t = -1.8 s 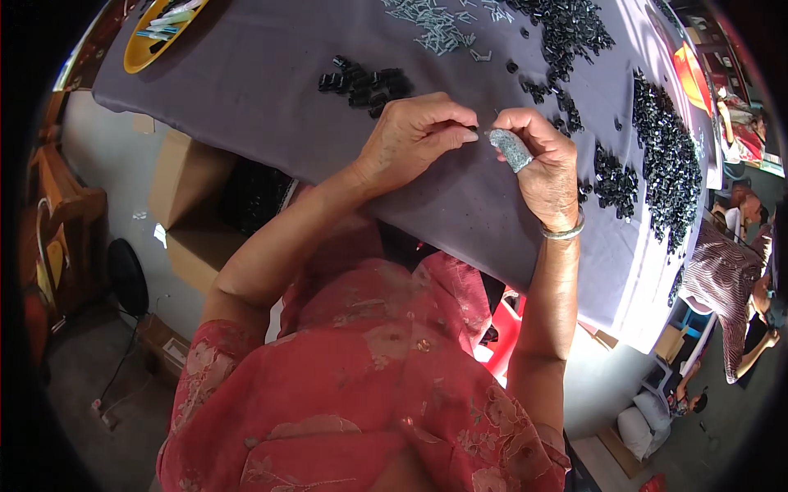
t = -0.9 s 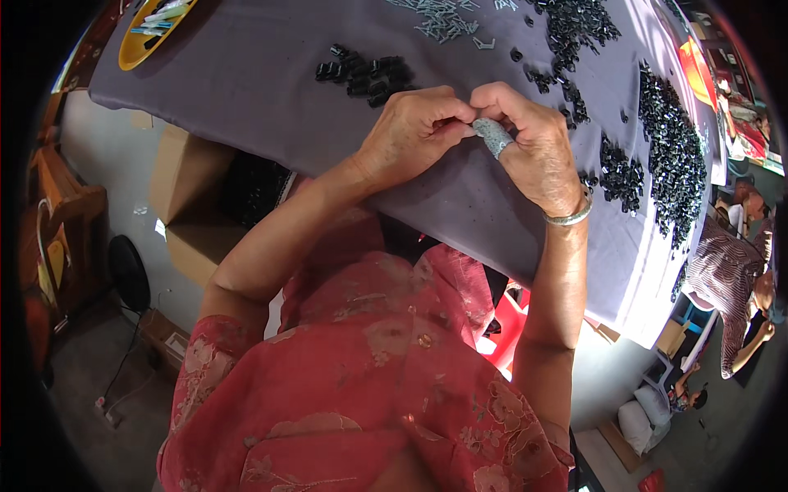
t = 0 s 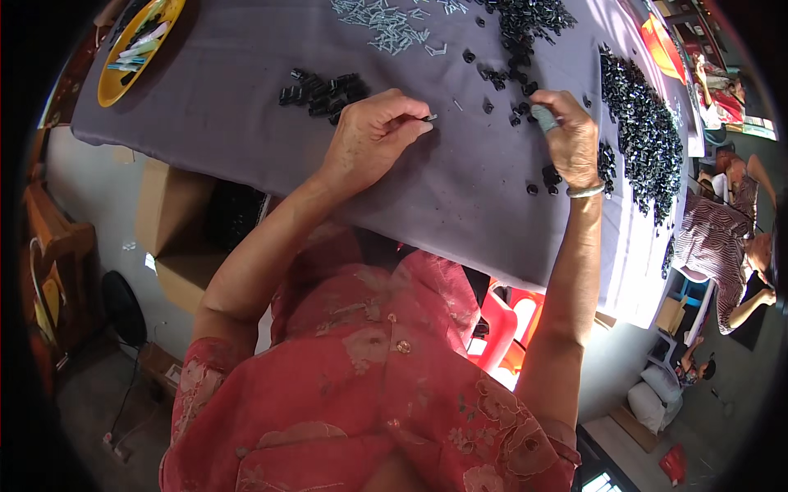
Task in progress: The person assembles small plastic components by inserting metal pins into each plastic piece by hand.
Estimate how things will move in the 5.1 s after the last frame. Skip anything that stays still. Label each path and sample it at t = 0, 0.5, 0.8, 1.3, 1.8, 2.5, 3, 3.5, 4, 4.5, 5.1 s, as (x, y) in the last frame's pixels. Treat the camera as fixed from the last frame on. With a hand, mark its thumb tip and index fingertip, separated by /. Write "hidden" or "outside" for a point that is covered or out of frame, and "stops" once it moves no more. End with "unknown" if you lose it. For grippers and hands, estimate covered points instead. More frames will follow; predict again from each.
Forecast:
small black plastic piece: (424, 119) (428, 121) (430, 120) (433, 121) (430, 122) (427, 123) (425, 139) (421, 142) hidden hidden hidden
small black plastic piece: (523, 108) (523, 108) (524, 109) (447, 116) (440, 118) (429, 123) hidden hidden hidden hidden hidden
left hand: (425, 127)/(426, 117) (426, 127)/(427, 116) (429, 128)/(430, 116) (428, 130)/(432, 118) (428, 130)/(431, 117) (427, 134)/(425, 116) (420, 145)/(440, 104) (415, 146)/(431, 108) (412, 151)/(434, 111) (431, 153)/(449, 125) (415, 147)/(430, 118)
right hand: (546, 111)/(539, 96) (533, 110)/(524, 94) (530, 113)/(528, 101) (456, 125)/(451, 108) (454, 123)/(449, 107) (441, 127)/(438, 115) (438, 142)/(433, 135) (437, 147)/(434, 141) (428, 143)/(426, 138) (447, 149)/(443, 148) (431, 139)/(431, 140)

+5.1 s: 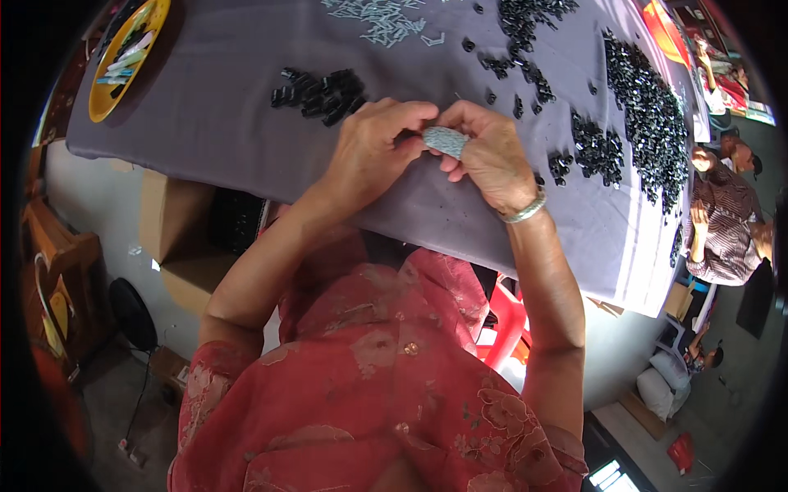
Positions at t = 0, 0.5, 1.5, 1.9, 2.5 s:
left hand: (417, 141)/(430, 111) (408, 144)/(422, 114) (368, 128)/(386, 112) (364, 115)/(377, 101) (359, 104)/(364, 90)
right hand: (433, 133)/(433, 134) (421, 134)/(425, 138) (479, 167)/(482, 156) (555, 150)/(560, 145) (440, 35)/(475, 21)

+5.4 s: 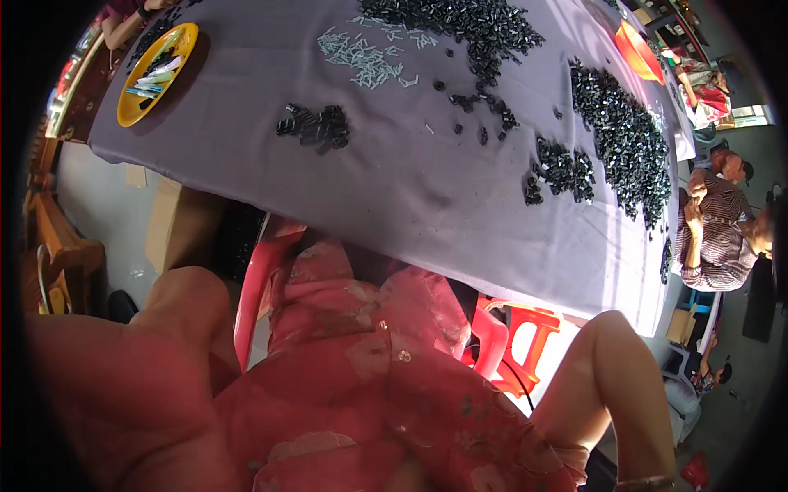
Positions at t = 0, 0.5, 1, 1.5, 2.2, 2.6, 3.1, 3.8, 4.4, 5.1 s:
small black plastic piece: (483, 135) (483, 135) (483, 135) (483, 135) (483, 135) (464, 144) (432, 161) (408, 146) (410, 155) (412, 163)

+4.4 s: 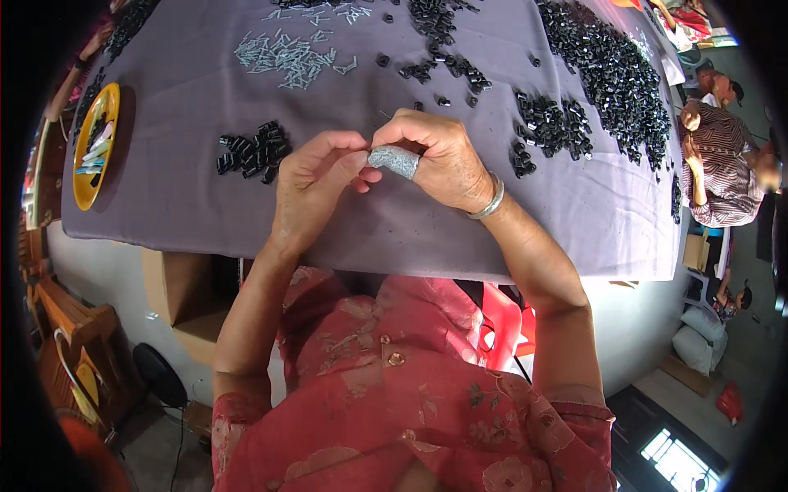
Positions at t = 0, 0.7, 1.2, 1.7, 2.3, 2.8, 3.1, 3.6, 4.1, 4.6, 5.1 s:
small black plastic piece: (368, 153) (373, 161) (350, 135) (352, 136) (352, 133) (352, 130) (352, 131) (359, 132) stops
small gray metal pin: (384, 113) (384, 113) (384, 113) (377, 119) (368, 127) (364, 127) (360, 128) (368, 128) (376, 128) stops
small black plastic piece: (383, 59) (383, 59) (383, 59) (383, 59) (383, 59) (383, 59) (383, 59) (383, 59) (383, 59) (382, 86) (382, 115)
left hand: (357, 155)/(365, 144) (366, 167)/(373, 152) (345, 140)/(348, 129) (350, 142)/(352, 132) unknown
right hand: (377, 157)/(378, 147) (395, 143)/(398, 135) (419, 104)/(417, 93) (401, 115)/(395, 110) (371, 120)/(373, 115) (370, 126)/(368, 118) (366, 128)/(366, 120) (367, 132)/(367, 127) (406, 50)/(401, 38) (386, 66)/(389, 56) (390, 110)/(387, 103)

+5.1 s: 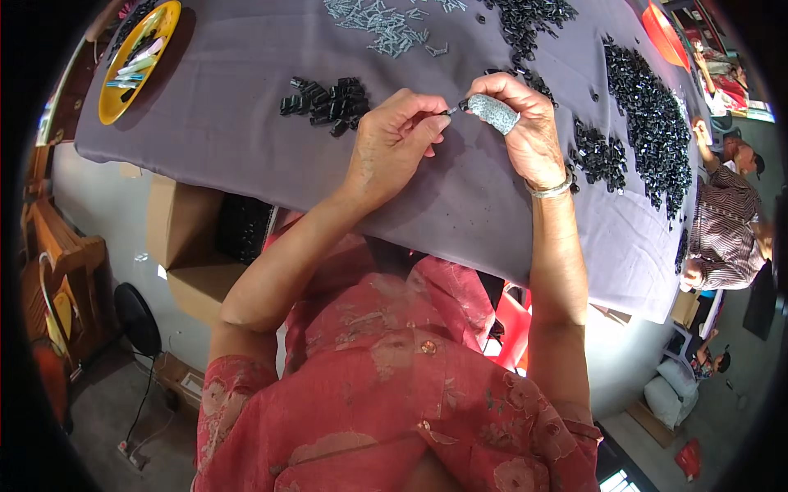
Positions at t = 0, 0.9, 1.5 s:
small black plastic piece: (443, 113) (447, 119) (453, 126)
small black plastic piece: (463, 105) (454, 115) (457, 124)
left hand: (445, 121)/(448, 112) (447, 127)/(446, 116) (451, 137)/(448, 105)
right hand: (472, 102)/(469, 95) (461, 116)/(462, 107) (462, 122)/(461, 115)

